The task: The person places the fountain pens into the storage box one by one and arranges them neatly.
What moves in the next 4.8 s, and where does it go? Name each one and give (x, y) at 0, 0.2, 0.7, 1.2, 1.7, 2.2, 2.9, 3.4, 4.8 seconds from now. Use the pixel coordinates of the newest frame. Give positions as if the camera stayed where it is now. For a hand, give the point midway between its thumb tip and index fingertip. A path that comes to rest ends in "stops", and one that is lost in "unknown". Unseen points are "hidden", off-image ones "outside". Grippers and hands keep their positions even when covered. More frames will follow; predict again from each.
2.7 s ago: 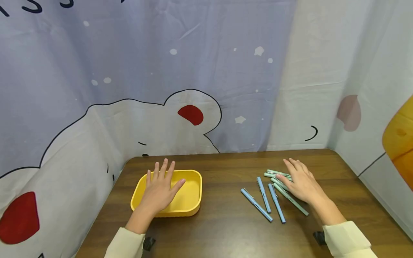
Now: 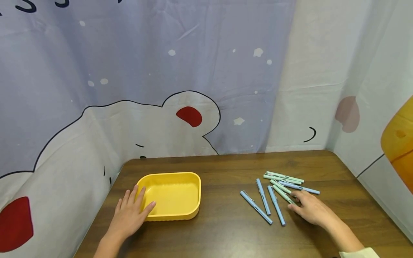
yellow storage box: (166, 196) (166, 196) (166, 196) (171, 198) (176, 199) (181, 201) (186, 203) hidden (192, 207)
light green fountain pen: (290, 201) (290, 201) (290, 201) (290, 202) (290, 203) (289, 203) (289, 200) (288, 201) (277, 204)
right hand: (285, 200) (284, 201) (284, 203) (284, 202) (285, 202) (285, 203) (283, 197) (281, 197) (271, 194)

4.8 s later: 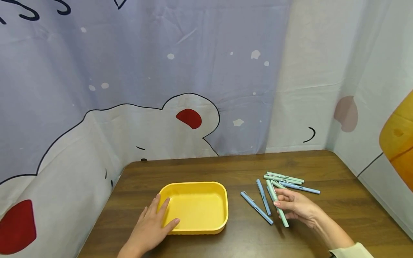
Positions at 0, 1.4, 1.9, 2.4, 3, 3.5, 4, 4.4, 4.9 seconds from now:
yellow storage box: (192, 208) (207, 211) (208, 212) (210, 212) (213, 213) stops
light green fountain pen: (277, 204) (269, 203) (267, 203) (259, 202) (250, 201) (240, 202) (229, 205) (222, 208) (215, 210)
left hand: (173, 206) (182, 210) unknown
right hand: (271, 194) (262, 194) (258, 194) (253, 193) (246, 190) (235, 192) (224, 195) (218, 198) (211, 200)

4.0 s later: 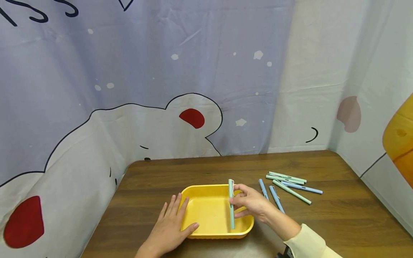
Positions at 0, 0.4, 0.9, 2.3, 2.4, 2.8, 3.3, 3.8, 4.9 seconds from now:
light green fountain pen: (232, 204) (225, 207) (217, 208) (200, 212) (199, 212) (196, 212) (195, 213) stops
right hand: (227, 194) (220, 197) (214, 199) (196, 205) (196, 205) (193, 206) (192, 209) stops

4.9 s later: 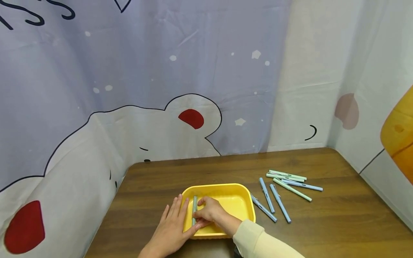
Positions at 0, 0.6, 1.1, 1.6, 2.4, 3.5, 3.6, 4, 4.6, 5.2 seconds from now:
right hand: (193, 209) (192, 211) (194, 210) (196, 212) (194, 212) (207, 202) (209, 201) (221, 193) (243, 184) (263, 182)

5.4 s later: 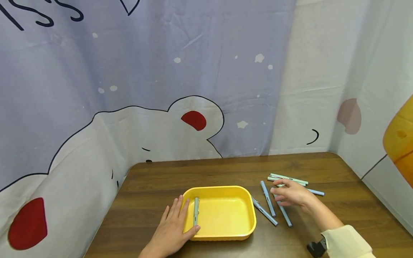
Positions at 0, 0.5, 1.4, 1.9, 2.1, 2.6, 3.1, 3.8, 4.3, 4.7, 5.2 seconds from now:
light blue fountain pen: (282, 207) (282, 207) (282, 207) (282, 207) (283, 208) (284, 207) (282, 202) (277, 199) (272, 196) (268, 195) (264, 194)
right hand: (269, 186) (274, 189) (276, 198) (276, 201) (277, 203) (277, 204) (275, 198) (270, 194) (265, 190) (259, 187) (256, 187)

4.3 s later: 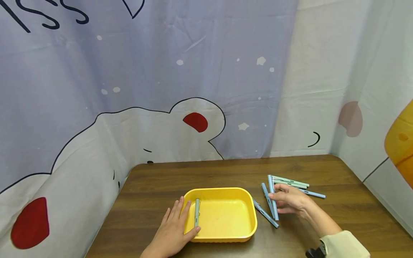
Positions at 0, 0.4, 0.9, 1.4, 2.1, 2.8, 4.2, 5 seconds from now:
light blue fountain pen: (273, 198) (269, 197) (265, 196) (258, 196) (247, 194) (235, 198) (217, 211) (209, 215)
right hand: (266, 192) (261, 189) (257, 189) (252, 189) (241, 188) (229, 191) (212, 204) (204, 210)

